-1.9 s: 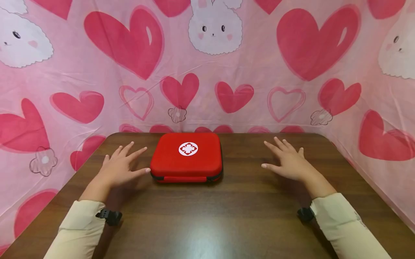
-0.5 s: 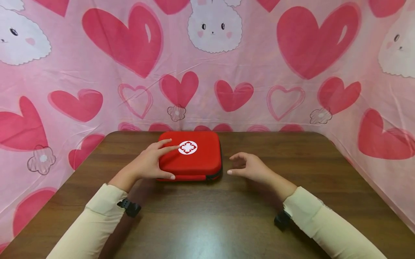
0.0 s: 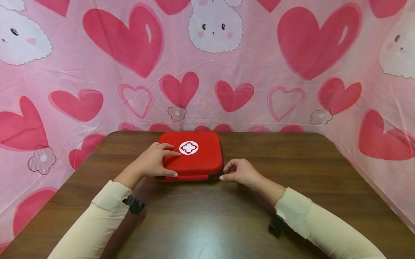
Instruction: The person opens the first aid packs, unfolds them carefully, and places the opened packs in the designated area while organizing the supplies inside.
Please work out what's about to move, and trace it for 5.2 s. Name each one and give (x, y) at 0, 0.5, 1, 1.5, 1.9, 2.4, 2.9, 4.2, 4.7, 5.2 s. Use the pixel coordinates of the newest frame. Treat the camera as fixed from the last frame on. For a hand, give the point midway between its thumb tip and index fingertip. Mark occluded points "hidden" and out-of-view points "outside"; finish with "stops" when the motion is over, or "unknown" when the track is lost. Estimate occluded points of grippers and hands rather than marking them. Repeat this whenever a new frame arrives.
left hand: (178, 166) (179, 165) (180, 165) (179, 166) (179, 166) (177, 166) (166, 160) (192, 174) (184, 178) (173, 173)
right hand: (223, 177) (216, 183) (216, 182) (227, 177) (230, 163) (227, 154) (222, 169) (219, 177) (226, 169) (219, 172)

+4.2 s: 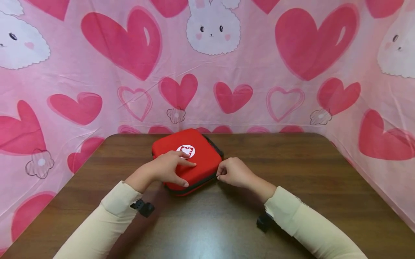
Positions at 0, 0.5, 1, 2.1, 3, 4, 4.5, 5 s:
left hand: (191, 176) (183, 180) (172, 176) (191, 170) stops
right hand: (218, 179) (226, 171) (219, 174) (213, 180) (227, 163) (223, 168) (222, 166) (217, 172)

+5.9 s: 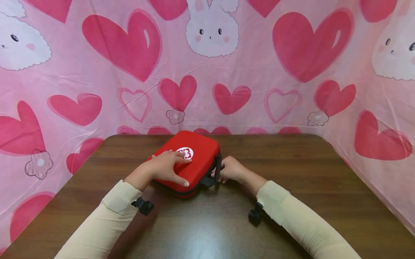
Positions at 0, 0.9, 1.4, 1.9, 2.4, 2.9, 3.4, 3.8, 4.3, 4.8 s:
red first aid case: (186, 163) (182, 163) (180, 164) (177, 164) (178, 165) (182, 167) (182, 168) (177, 171) (178, 170) (184, 164)
left hand: (188, 173) (165, 174) (185, 172) (195, 175) (193, 176) (192, 182) (191, 181) (197, 179) (194, 182) (192, 181)
right hand: (212, 179) (221, 178) (211, 188) (212, 187) (219, 172) (225, 159) (224, 172) (217, 183) (222, 178) (222, 171)

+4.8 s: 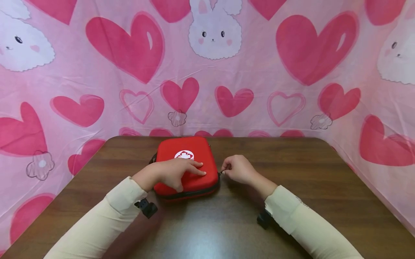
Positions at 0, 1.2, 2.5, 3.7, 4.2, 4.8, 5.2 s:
red first aid case: (185, 167) (184, 162) (184, 162) (188, 159) (193, 158) (198, 159) (204, 159)
left hand: (193, 184) (147, 166) (141, 177) (157, 174) stops
right hand: (224, 174) (200, 171) (177, 171) (200, 158) (212, 150) (225, 142) (243, 135)

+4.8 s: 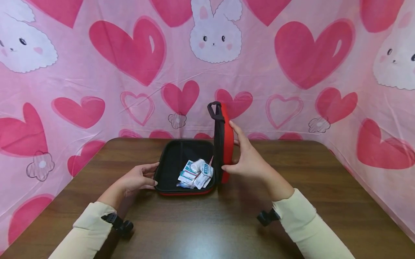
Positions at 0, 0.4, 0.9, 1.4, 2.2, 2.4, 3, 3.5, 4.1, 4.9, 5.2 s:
red first aid case: (198, 160) (204, 161) (213, 162) (216, 166) stops
right hand: (226, 144) (243, 138) (263, 144) (275, 166) (275, 164) (269, 160) (238, 156) (221, 159) (207, 161) (205, 165) (209, 161)

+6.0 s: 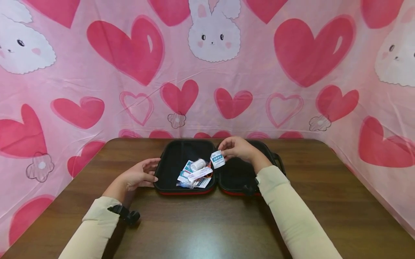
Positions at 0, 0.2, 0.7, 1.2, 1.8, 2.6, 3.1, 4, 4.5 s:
small white and blue wipe packet: (217, 159) (226, 156) (240, 155) (250, 148) (257, 148) (251, 151) (244, 153) stops
right hand: (221, 153) (228, 151) (244, 149) (256, 143) (262, 143) (255, 148) (250, 149) (248, 148) (240, 150)

